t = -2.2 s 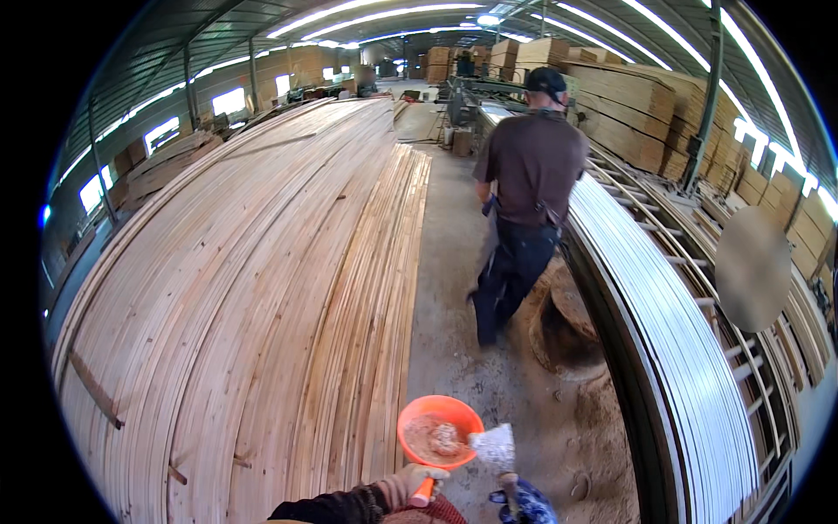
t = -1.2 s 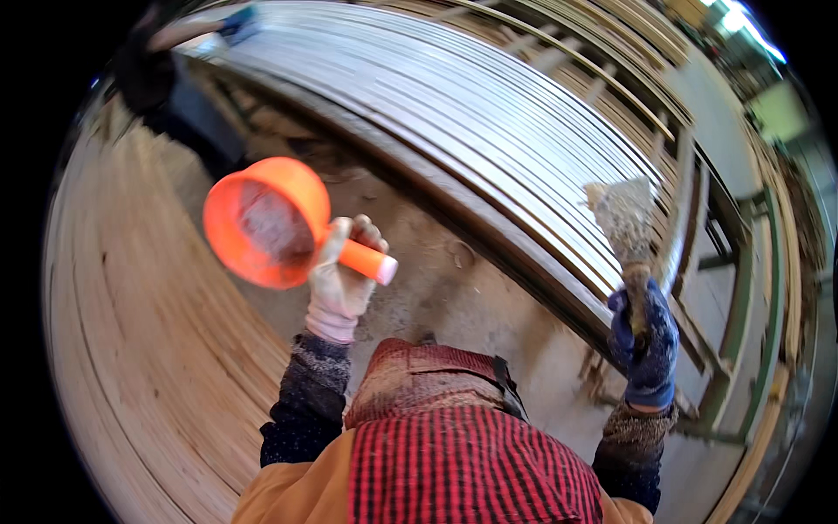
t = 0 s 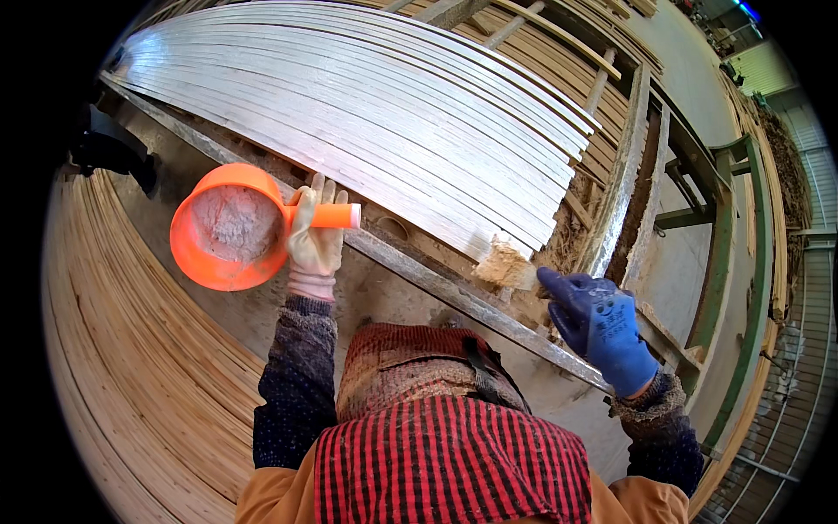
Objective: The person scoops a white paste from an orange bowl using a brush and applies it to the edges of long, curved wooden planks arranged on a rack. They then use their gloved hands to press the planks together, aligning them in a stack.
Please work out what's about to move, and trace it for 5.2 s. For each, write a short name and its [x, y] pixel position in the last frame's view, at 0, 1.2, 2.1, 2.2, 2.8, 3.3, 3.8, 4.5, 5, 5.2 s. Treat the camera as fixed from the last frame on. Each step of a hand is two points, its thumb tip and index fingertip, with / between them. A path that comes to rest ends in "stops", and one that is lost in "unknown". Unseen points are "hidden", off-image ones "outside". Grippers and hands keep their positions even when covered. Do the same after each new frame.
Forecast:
orange bowl with handle: [233, 227] [231, 220] [225, 218] [232, 197] outside [540, 46] [529, 25] [516, 15] outside [358, 18]
paste brush: [515, 270] [545, 207] [596, 191] [567, 159] [583, 150] [578, 144] [596, 145] [590, 150] [567, 166] [598, 168]
left hand: [307, 198]/[305, 190] [305, 196]/[310, 183] [296, 198]/[304, 185] [302, 198]/[303, 180] [477, 58]/[472, 61] [503, 78]/[497, 76] [510, 66]/[498, 66] [510, 58]/[506, 63] [468, 35]/[466, 44] [363, 92]/[369, 94]
right hand: [559, 302]/[545, 269] [577, 239]/[574, 242] [622, 210]/[620, 206] [595, 192]/[590, 186] [605, 175]/[604, 174] [606, 185]/[595, 155] [622, 173]/[617, 160] [618, 188]/[608, 163] [589, 205]/[582, 187] [623, 200]/[616, 185]

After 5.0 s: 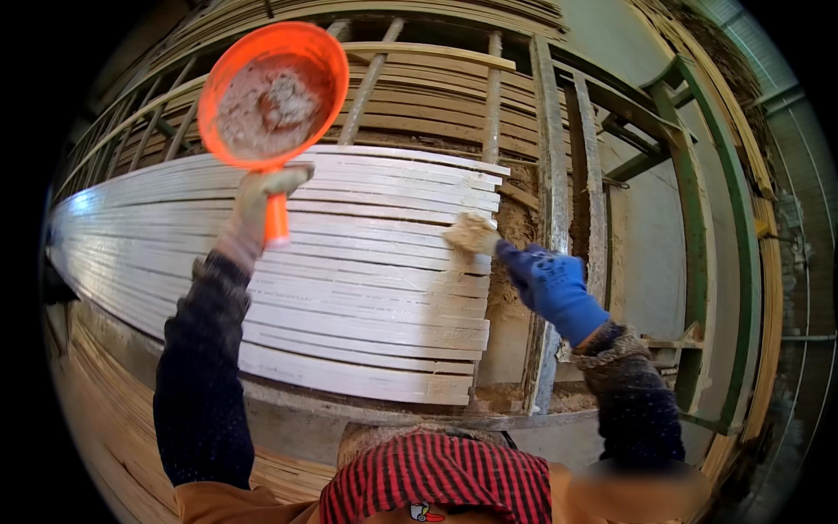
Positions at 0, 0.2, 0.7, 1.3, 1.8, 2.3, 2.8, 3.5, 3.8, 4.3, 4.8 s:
orange bowl with handle: [274, 96] [189, 245] [274, 507] [237, 496] [183, 483] [147, 414] hidden hidden hidden hidden hidden
paste brush: [479, 238] [513, 228] [511, 315] [213, 505] [164, 486] [152, 412] hidden hidden hidden hidden hidden
left hand: [298, 172]/[308, 171] [243, 321]/[251, 302] [316, 504]/[319, 506] [275, 506]/[281, 497] [200, 482]/[204, 479] [170, 422]/[168, 423] [174, 304]/[177, 300] [237, 473]/[240, 473] [217, 465]/[222, 463] [230, 469]/[232, 466] [228, 466]/[230, 463]
right hand: [518, 272]/[504, 254] [554, 253]/[540, 239] [549, 323]/[535, 311] [236, 501]/[213, 498] [168, 477]/[158, 471] [105, 365]/[99, 358] [99, 343]/[98, 338] [103, 386]/[97, 385] [119, 410]/[112, 409] [142, 452]/[135, 447] [150, 468]/[145, 464]

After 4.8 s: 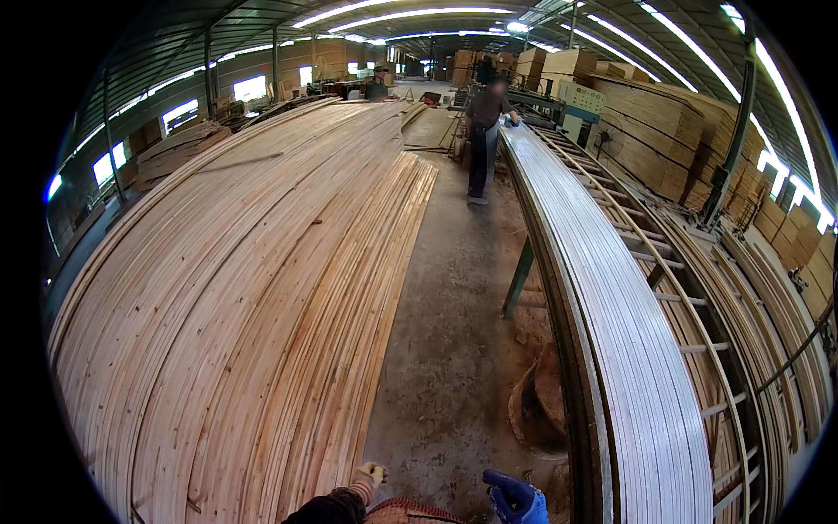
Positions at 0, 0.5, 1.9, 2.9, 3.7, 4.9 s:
left hand: [381, 467]/[383, 468] [367, 464]/[369, 466] [404, 474]/[406, 475] [498, 511]/[492, 509] [496, 501]/[491, 499] [496, 523]/[492, 522]
right hand: [497, 492]/[495, 477] [493, 494]/[491, 479] outside/[530, 517] outside outside outside

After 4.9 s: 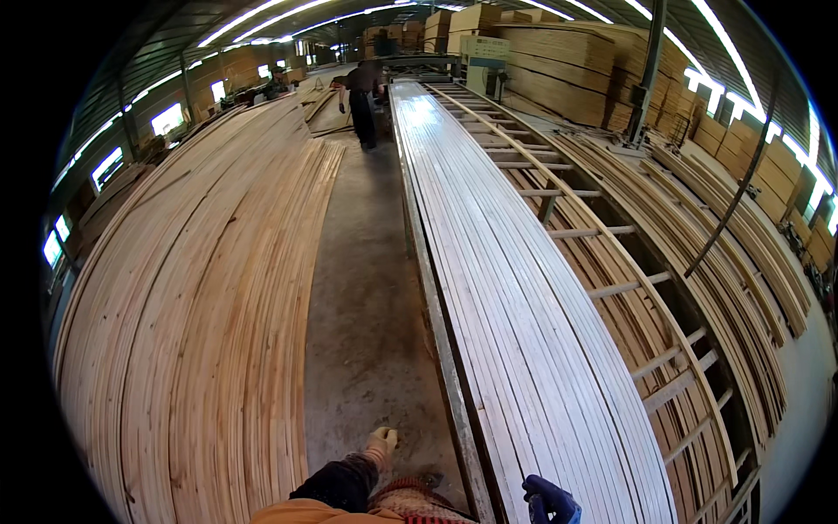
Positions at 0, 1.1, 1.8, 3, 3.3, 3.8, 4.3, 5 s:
long white-edged wooden plank: hidden hidden hidden hidden hidden [622, 360] [617, 355] [670, 335]
long white-edged wooden plank: hidden hidden hidden hidden hidden hidden [615, 350] [639, 357]
left hand: [395, 431]/[395, 432] [506, 294]/[516, 299] [491, 319]/[504, 327] [528, 306]/[538, 316] [542, 300]/[549, 312] [562, 293]/[564, 301] [581, 284]/[574, 294] [600, 292]/[600, 300]
right hand: [541, 497]/[540, 481] outside/[584, 520] [616, 509]/[618, 496] [644, 492]/[645, 480] [651, 486]/[651, 478] [684, 482]/[684, 478] [668, 505]/[665, 498] [675, 450]/[684, 437]

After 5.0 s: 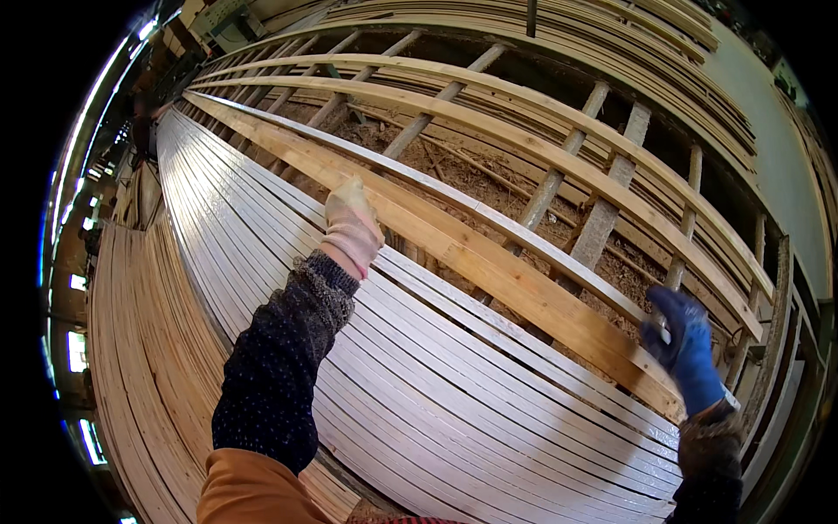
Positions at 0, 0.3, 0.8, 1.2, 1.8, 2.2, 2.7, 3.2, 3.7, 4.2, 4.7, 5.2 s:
long white-edged wooden plank: [537, 148] [537, 148] [537, 148] [537, 148] [487, 100] [418, 94] stops
long white-edged wooden plank: [498, 220] [515, 222] [500, 197] [513, 153] [452, 107] [161, 216] stops
pair of long wooden planks: [471, 255] [470, 256] [469, 244] [502, 220] [477, 130] [446, 125] [471, 134] stops
small bunch of white-edged planks: hidden hidden hidden hidden hidden hidden hidden hidden hidden [389, 275] [427, 274] [443, 261]
left hand: [369, 173]/[379, 182] [359, 186]/[371, 193] [394, 190]/[407, 194] [481, 209]/[474, 198] [404, 184]/[397, 193] [291, 266]/[318, 262] [284, 283]/[307, 274] [286, 284]/[310, 276] [281, 290]/[306, 280] [283, 285]/[305, 277] [302, 260]/[320, 258] [327, 242]/[338, 238]
right hand: [659, 321]/[664, 290] [677, 326]/[687, 316] [638, 328]/[641, 284] [646, 306]/[656, 256] [660, 248]/[679, 210] [678, 286]/[683, 257] [677, 314]/[682, 285] [673, 318]/[680, 290] [669, 327]/[673, 299] [682, 335]/[681, 323] [669, 382]/[667, 384] [679, 380]/[671, 366]

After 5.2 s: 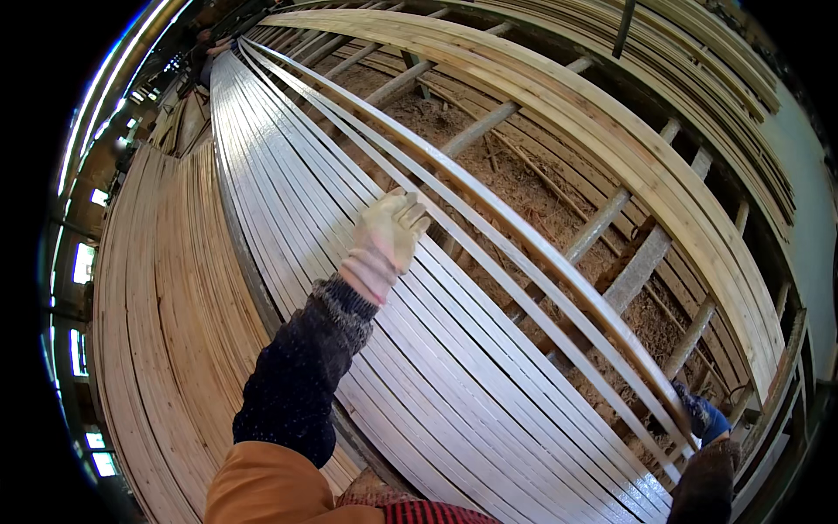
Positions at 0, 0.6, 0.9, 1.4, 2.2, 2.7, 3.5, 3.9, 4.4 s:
small bunch of white-edged planks: [504, 242] [500, 244] [537, 205] [550, 278] [539, 244] [565, 176] [580, 160] [605, 176] [605, 176]
wide bunch of white-edged planks: hidden hidden hidden hidden hidden hidden [429, 297] [434, 289] [520, 227]
left hand: [399, 195]/[405, 195] [422, 184]/[423, 181] [470, 185]/[476, 188] [484, 188]/[486, 189] [486, 202]/[500, 207] [493, 187]/[485, 203] [316, 252]/[343, 248] [320, 258]/[344, 255] [386, 205]/[404, 204]
right hand: [687, 407]/[683, 393] [692, 383]/[686, 381] [748, 305]/[744, 294] [708, 336]/[713, 320] [625, 366]/[662, 319] [658, 317]/[680, 274] [684, 289]/[702, 266] [677, 409]/[664, 407] [725, 353]/[721, 355]

